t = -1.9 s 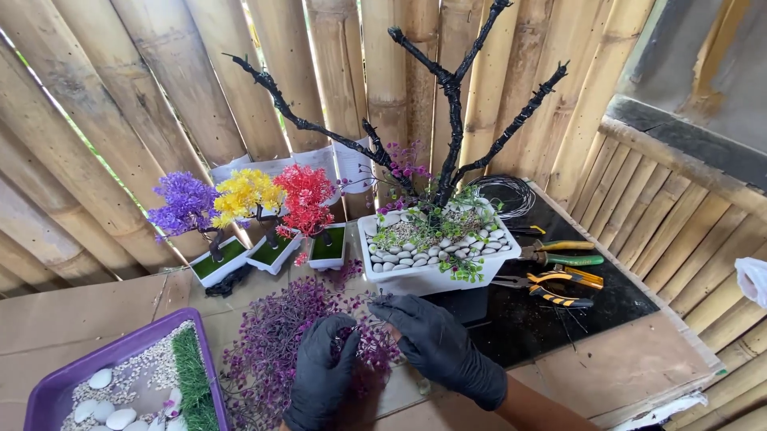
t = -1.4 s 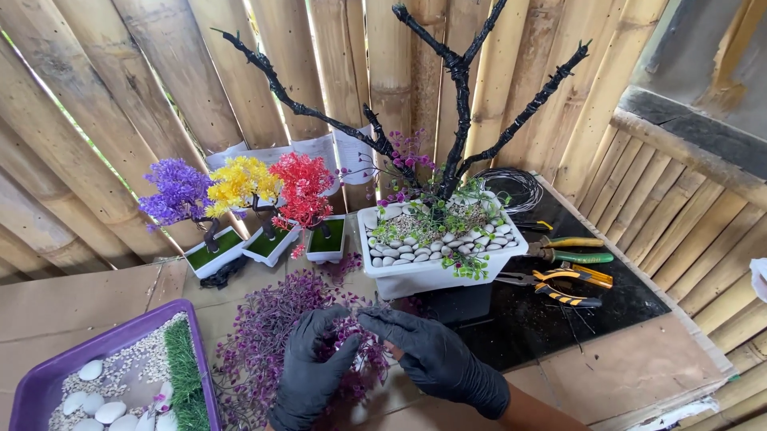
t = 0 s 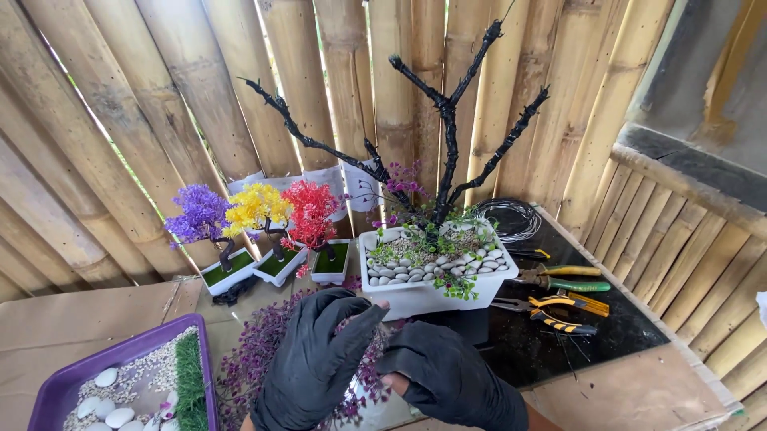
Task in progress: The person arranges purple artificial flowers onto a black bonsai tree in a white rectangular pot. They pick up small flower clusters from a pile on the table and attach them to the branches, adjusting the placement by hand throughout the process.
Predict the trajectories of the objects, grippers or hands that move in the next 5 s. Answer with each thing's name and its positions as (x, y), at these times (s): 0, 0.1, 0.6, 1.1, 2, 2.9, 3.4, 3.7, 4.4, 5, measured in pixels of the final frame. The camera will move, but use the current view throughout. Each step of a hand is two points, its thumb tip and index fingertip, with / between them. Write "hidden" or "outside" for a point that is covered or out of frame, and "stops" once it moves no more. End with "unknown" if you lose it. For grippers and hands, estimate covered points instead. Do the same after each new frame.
purple artificial flower sprig: (368, 375) (373, 373) (440, 334) (453, 345) (476, 248) (447, 201) (454, 193) (445, 193) (451, 195) (442, 191)
left hand: (361, 339)/(380, 300) (372, 340)/(381, 308) (377, 309)/(378, 302) (397, 308)/(392, 297) (447, 241)/(444, 242) (473, 208)/(463, 202) (466, 184)/(467, 182) (475, 193)/(461, 185) (453, 200)/(447, 183) (434, 201)/(424, 175)
right hand: (385, 376)/(381, 359) (389, 378)/(396, 368) (474, 334)/(438, 292) (428, 325)/(404, 305) (472, 233)/(468, 220) (503, 176)/(509, 163) (475, 187)/(481, 176) (485, 190)/(485, 187) (491, 184)/(493, 180) (457, 188)/(460, 183)

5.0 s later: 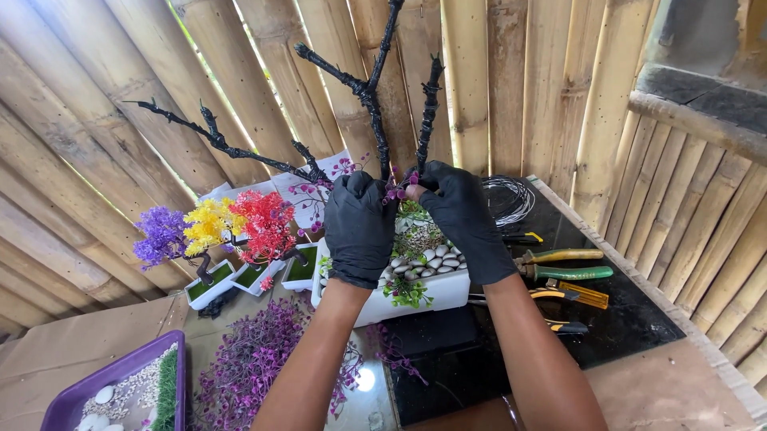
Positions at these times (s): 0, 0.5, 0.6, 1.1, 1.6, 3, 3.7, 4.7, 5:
purple artificial flower sprig: (399, 188) (395, 189) (395, 189) (393, 187) (406, 195) (410, 198) (423, 206) (427, 206) (431, 204)
left hand: (400, 197)/(383, 170) (399, 201)/(383, 176) (398, 197)/(384, 174) (398, 195)/(378, 169) (400, 205)/(389, 176) (406, 208)/(384, 176) (389, 186)/(385, 197) (403, 198)/(381, 174) (404, 211)/(385, 178)
right hand: (405, 185)/(410, 178) (406, 186)/(410, 176) (407, 185)/(410, 174) (404, 189)/(411, 175) (407, 182)/(410, 173) (403, 188)/(403, 176) (436, 177)/(413, 168) (415, 164)/(409, 172) (404, 188)/(405, 173)

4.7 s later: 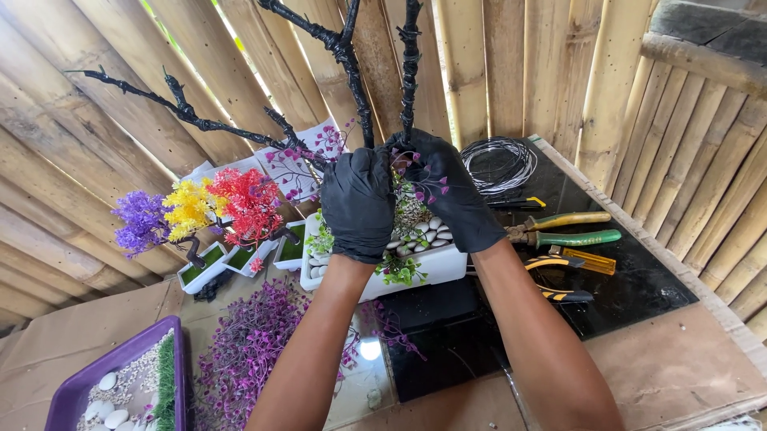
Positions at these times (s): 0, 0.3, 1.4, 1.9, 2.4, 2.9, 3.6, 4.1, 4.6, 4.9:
purple artificial flower sprig: (418, 175) (423, 172) (401, 199) stops
purple artificial flower sprig: hidden hidden hidden hidden hidden hidden (273, 400) (290, 360) (260, 365) (265, 358)
left hand: (394, 168)/(368, 143) (397, 181)/(374, 146) (387, 243)/(369, 225) (288, 383)/(292, 347) (277, 369)/(271, 366) (264, 367)/(263, 370) (269, 370)/(275, 362) (262, 368)/(269, 354) (236, 398)/(233, 373) (216, 387)/(230, 392)
right hand: (401, 128)/(395, 139) (391, 156)/(392, 139) (422, 139)/(416, 128) (493, 88)/(490, 86) unknown

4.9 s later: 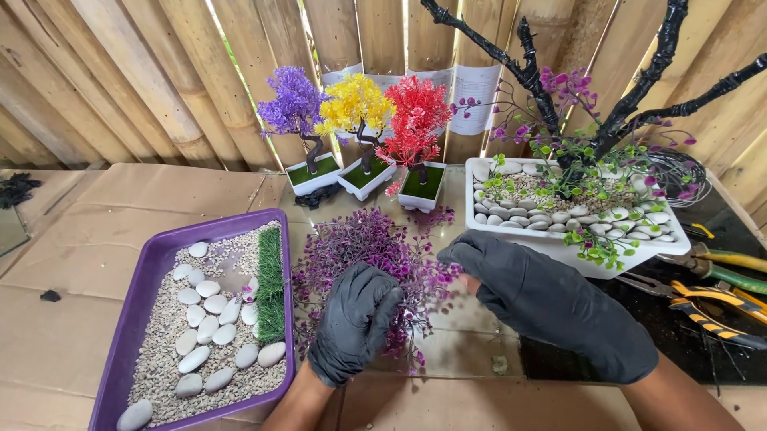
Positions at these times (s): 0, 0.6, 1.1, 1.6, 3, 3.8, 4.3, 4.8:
purple artificial flower sprig: (436, 279) (420, 298) (408, 280) (414, 273) (424, 266) (411, 227) (414, 228) (455, 251)
left hand: (393, 289)/(394, 300) (361, 282)/(371, 287) (384, 284)/(393, 287) (346, 272)/(368, 275) (370, 276)/(368, 268) (416, 245)/(409, 208) (426, 224)/(429, 227) (469, 243)/(465, 245)
right hand: (474, 280)/(449, 267) (452, 299)/(428, 284) (425, 275)/(431, 274) (440, 269)/(443, 267) (467, 244)/(468, 237) (486, 233)/(485, 216) (534, 223)/(553, 189) (498, 258)/(500, 232)

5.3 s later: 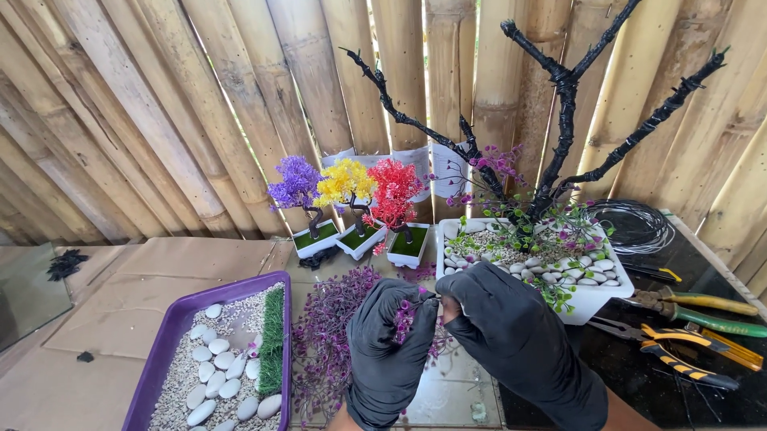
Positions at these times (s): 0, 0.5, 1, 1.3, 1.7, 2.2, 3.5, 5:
purple artificial flower sprig: (410, 310) (404, 307) (408, 309) (408, 310) (395, 316) (395, 310) (406, 313) (406, 325)
left hand: (428, 297)/(420, 298) (418, 297)/(420, 297) (428, 297)/(429, 298) (429, 298)/(429, 299) (411, 303)/(412, 303) (417, 300)/(412, 295) (426, 302)/(422, 302) (424, 310)/(419, 305)
right hand: (444, 303)/(441, 286) (442, 306)/(443, 288) (436, 317)/(445, 286) (448, 304)/(449, 290) (444, 300)/(434, 279) (435, 314)/(433, 297) (436, 312)/(438, 289) (434, 308)/(436, 304)

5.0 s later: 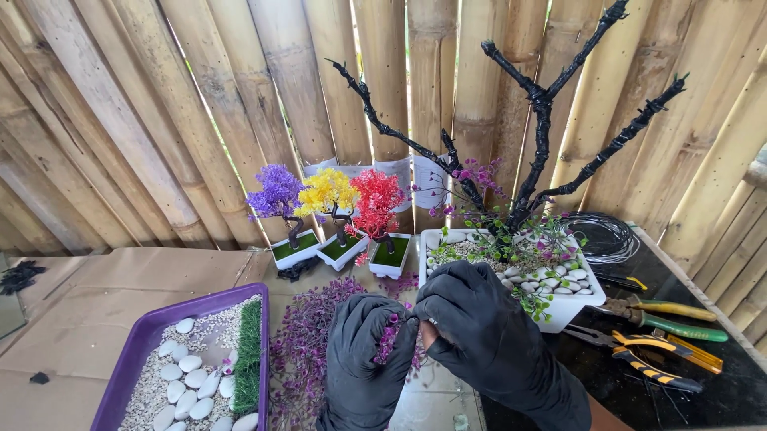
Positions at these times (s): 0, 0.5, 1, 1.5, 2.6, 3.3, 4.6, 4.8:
purple artificial flower sprig: (391, 335) (382, 334) (376, 335) (376, 335) (388, 327) (395, 285) (464, 241) (433, 223)
left hand: (409, 320)/(404, 315) (401, 321)/(393, 313) (396, 320)/(391, 310) (396, 324)/(391, 310) (419, 331)/(416, 314) (407, 286)/(405, 278) (408, 301)/(413, 286) (395, 286)/(384, 284)
right hand: (419, 317)/(420, 313) (410, 324)/(412, 310) (409, 317)/(410, 305) (404, 327)/(411, 321) (417, 338)/(449, 337) (406, 323)/(408, 289) (576, 259)/(576, 231) (623, 185)/(627, 160)

